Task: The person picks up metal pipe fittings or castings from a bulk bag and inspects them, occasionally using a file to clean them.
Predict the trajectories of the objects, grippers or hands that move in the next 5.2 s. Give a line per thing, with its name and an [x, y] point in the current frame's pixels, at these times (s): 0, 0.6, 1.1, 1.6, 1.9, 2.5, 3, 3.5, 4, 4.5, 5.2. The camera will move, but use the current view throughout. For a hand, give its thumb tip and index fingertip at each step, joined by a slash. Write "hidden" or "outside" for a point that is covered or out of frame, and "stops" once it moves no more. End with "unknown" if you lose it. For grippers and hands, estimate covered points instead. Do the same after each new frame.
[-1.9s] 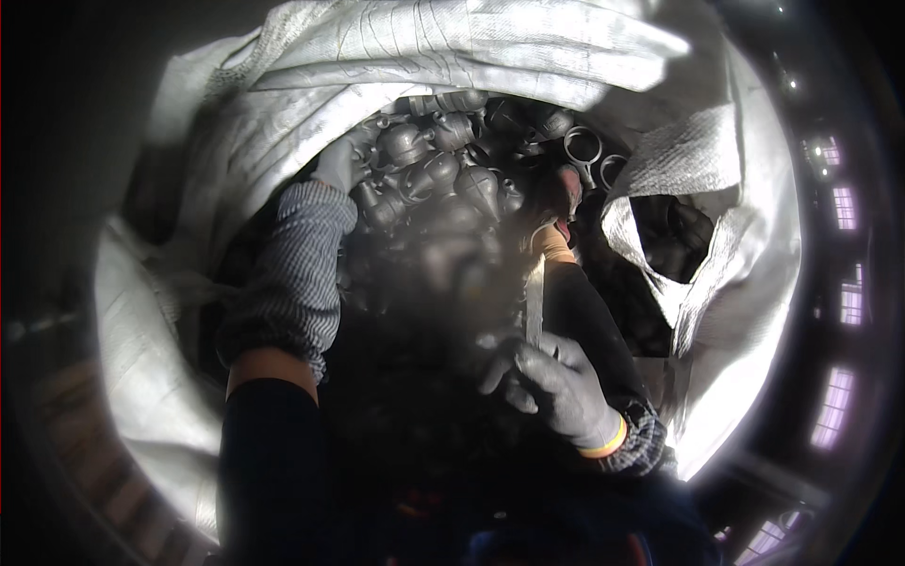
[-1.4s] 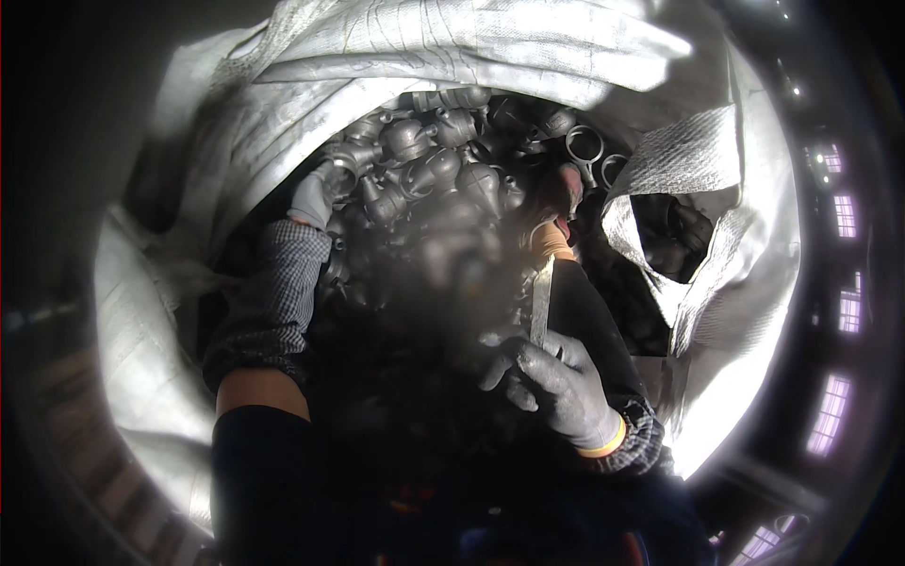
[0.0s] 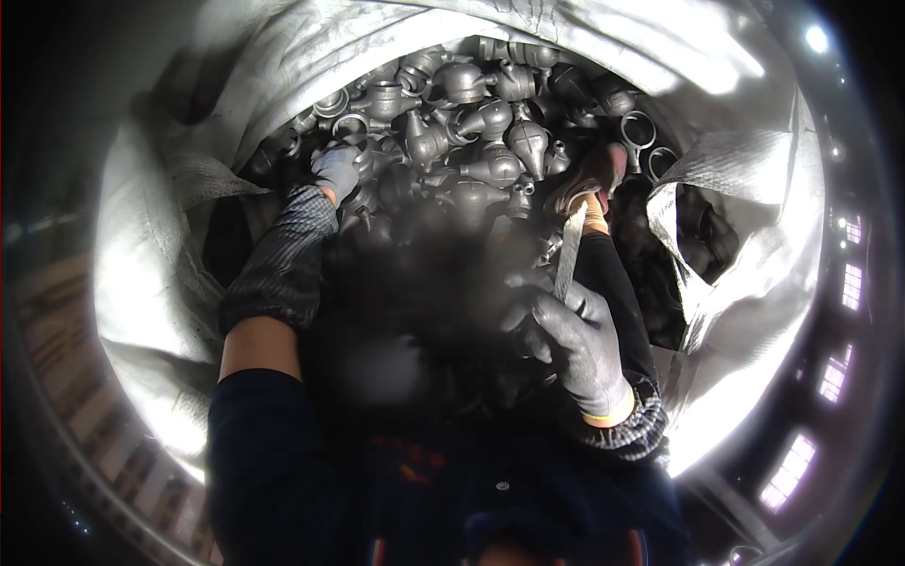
flat metal file: [570, 252] [555, 204] [638, 195] [614, 185] [610, 187] [632, 191] [619, 195] [621, 199] [625, 200] [638, 205] [618, 185]
gray metal casting: [351, 139] [448, 198] [483, 177] [486, 169] [495, 177] [477, 162] [455, 170] [447, 179] [453, 186] [491, 211] [473, 219]
left hand: [353, 167]/[354, 158] [436, 211]/[454, 191] [374, 158]/[420, 118] [415, 172]/[444, 134] [398, 184]/[414, 123] [368, 149]/[381, 73] [365, 122]/[379, 90] [352, 113]/[376, 108] [369, 118]/[394, 117] [387, 244]/[398, 222] [457, 293]/[490, 234]
right hand: [538, 302]/[510, 279] [521, 259]/[518, 210] [575, 232]/[555, 206] [558, 225]/[538, 207] [560, 231]/[534, 218] [586, 222]/[554, 220] [567, 228]/[541, 238] [560, 251]/[544, 206] [573, 241]/[553, 208] [580, 237]/[545, 220] [599, 252]/[598, 194]

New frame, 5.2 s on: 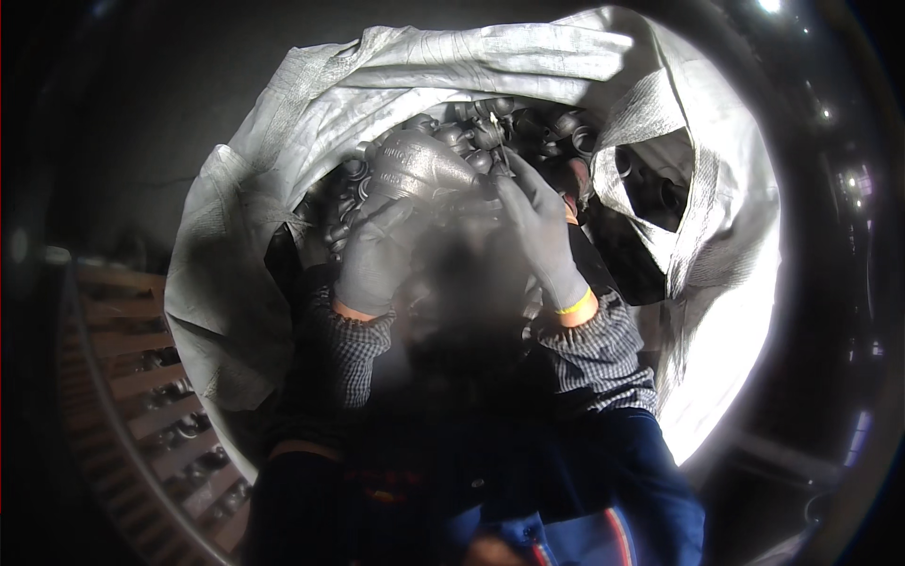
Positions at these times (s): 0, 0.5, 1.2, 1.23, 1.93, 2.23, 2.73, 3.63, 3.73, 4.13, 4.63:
flat metal file: [501, 146] [445, 203] [435, 205] [435, 205] [439, 206] [439, 206] [445, 197] [449, 203] [449, 204] [448, 202] [449, 213]
right hand: [498, 184]/[499, 159] [475, 233]/[460, 194] [469, 235]/[451, 198] [469, 236]/[451, 199] [470, 231]/[451, 202] [472, 230]/[449, 210] [468, 221]/[450, 203] [472, 233]/[460, 200] [472, 234]/[459, 201] [475, 237]/[461, 201] [468, 233]/[455, 203]

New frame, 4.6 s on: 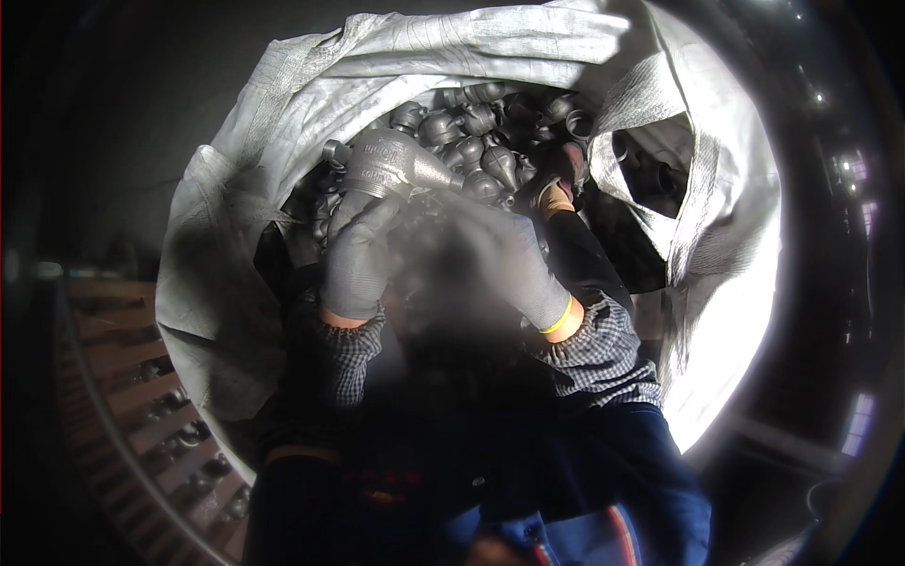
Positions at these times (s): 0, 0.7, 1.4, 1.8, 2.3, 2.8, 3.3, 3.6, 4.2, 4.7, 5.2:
flat metal file: [438, 207] [435, 211] [457, 167] [471, 163] [465, 171] [466, 172] [489, 162] [488, 159] [513, 140] [489, 132] [542, 138]
gray metal casting: [383, 164] [382, 165] [395, 178] [400, 178] [402, 185] [405, 185] [418, 188] [418, 196] [432, 194] [456, 217] [481, 193]
left hand: [394, 199]/[407, 175] [384, 200]/[396, 183] [374, 188]/[394, 180] [374, 187]/[393, 181] [385, 192]/[389, 171] [397, 193]/[404, 182] [403, 204]/[412, 185] [400, 198]/[408, 180] [413, 224]/[422, 197] [416, 244]/[431, 186] [427, 229]/[442, 208]
right hand: [460, 226]/[445, 196] [461, 227]/[445, 200] [476, 204]/[457, 188] [471, 199]/[465, 196] [463, 211]/[446, 201] [464, 213]/[445, 208] [486, 197]/[465, 192] [487, 195]/[466, 193] [501, 174]/[485, 171] [484, 159]/[474, 174] [511, 155]/[495, 159]

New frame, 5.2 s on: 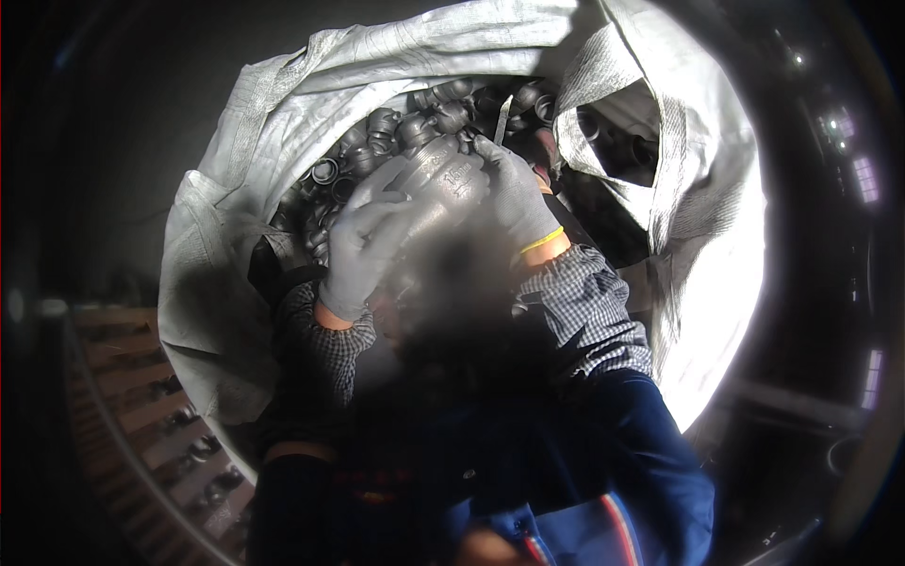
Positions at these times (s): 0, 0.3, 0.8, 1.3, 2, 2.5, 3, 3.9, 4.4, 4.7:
flat metal file: [502, 125] [507, 127] [464, 129] [461, 128] [462, 129] [464, 129] [465, 132] [435, 147] [470, 112] [476, 120]
gray metal casting: [447, 183] [438, 174] [393, 178] [392, 186] [397, 187] [393, 189] [395, 191] [409, 195] [358, 202] [109, 352]
left hand: [395, 219]/[408, 199] [360, 191]/[383, 182] [305, 187]/[324, 166] [328, 172]/[343, 169] [335, 170]/[345, 164] [334, 180]/[350, 162] [340, 201]/[350, 177] [435, 219]/[396, 153] [334, 228]/[320, 187] [101, 370]/[87, 316]
right hand: [474, 144]/[460, 151] [481, 143]/[467, 155] [449, 163]/[443, 168] [445, 156]/[443, 173] [449, 151]/[437, 168] [443, 156]/[447, 175] [441, 162]/[437, 169] [424, 176]/[429, 170] [460, 153]/[446, 155] [467, 160]/[453, 156]

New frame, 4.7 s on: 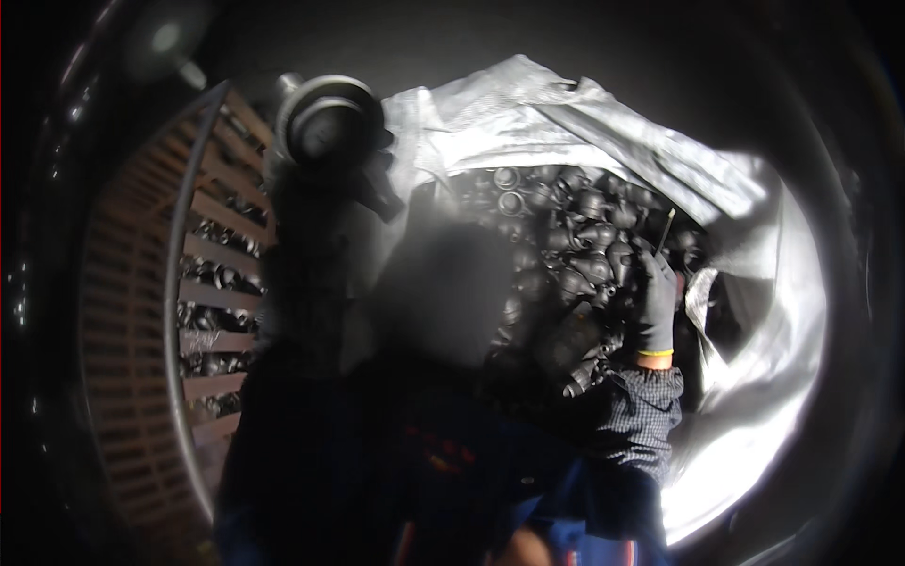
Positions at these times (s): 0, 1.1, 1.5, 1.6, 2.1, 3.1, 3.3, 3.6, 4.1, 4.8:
flat metal file: [665, 233] [637, 249] [662, 276] [665, 277] [681, 303] [632, 218] [620, 216] [609, 225] [604, 225] [641, 233]
gray metal casting: hidden [623, 249] [623, 249] [623, 249] [619, 257] [615, 201] [605, 218] [580, 218] [572, 187] [584, 195]
left hand: [311, 132]/[338, 88] [470, 160]/[479, 150] [584, 210]/[588, 207] [597, 223]/[599, 220] [612, 296]/[619, 296] [574, 191]/[587, 177] [568, 205]/[576, 185] [549, 188]/[560, 196] [531, 163]/[550, 164] [530, 166]/[543, 148]
right hand: [641, 256]/[632, 246] [620, 280]/[608, 266] [636, 287]/[625, 272] [638, 287]/[627, 273] [648, 304]/[637, 287] [604, 231]/[601, 222] [592, 234]/[587, 226] [588, 244]/[585, 233] [578, 242]/[569, 238] [614, 248]/[597, 243]

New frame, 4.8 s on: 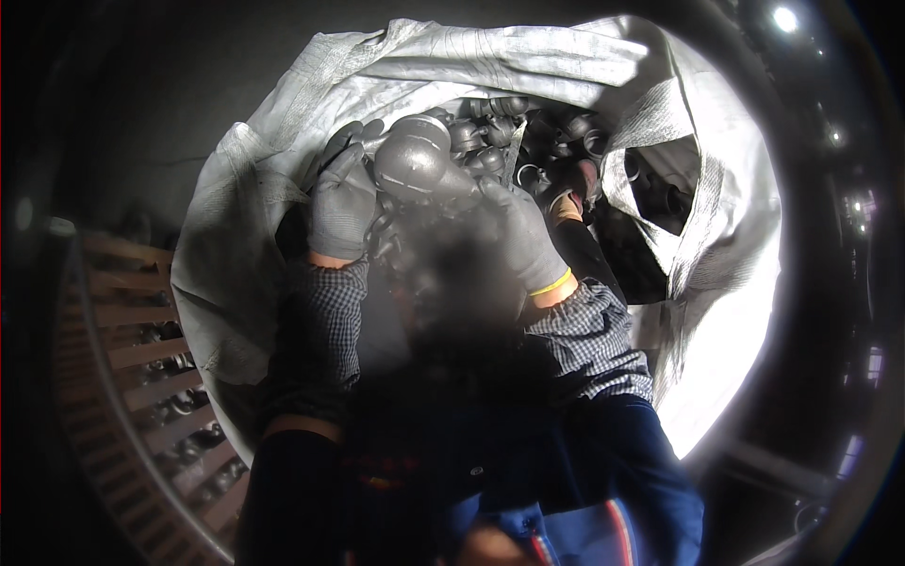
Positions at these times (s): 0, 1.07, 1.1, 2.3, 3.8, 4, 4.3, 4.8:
flat metal file: [513, 154] [513, 155] [513, 155] [532, 153] [541, 154] [579, 163] [606, 185] [597, 190]
gray metal casting: [414, 157] [414, 182] [414, 181] [428, 159] hidden hidden hidden hidden
left hand: [353, 150]/[362, 121] [370, 146]/[383, 144] [370, 145]/[383, 146] [370, 146]/[388, 143] [95, 311]/[101, 285] [328, 152]/[337, 131] [499, 179]/[500, 171] [485, 190]/[485, 189]
right hand: [489, 186]/[469, 188] [485, 180]/[473, 175] [484, 181]/[472, 174] [497, 176]/[485, 193] [513, 181]/[497, 178] [543, 181]/[523, 172] [565, 198]/[542, 190] [550, 205]/[528, 196]

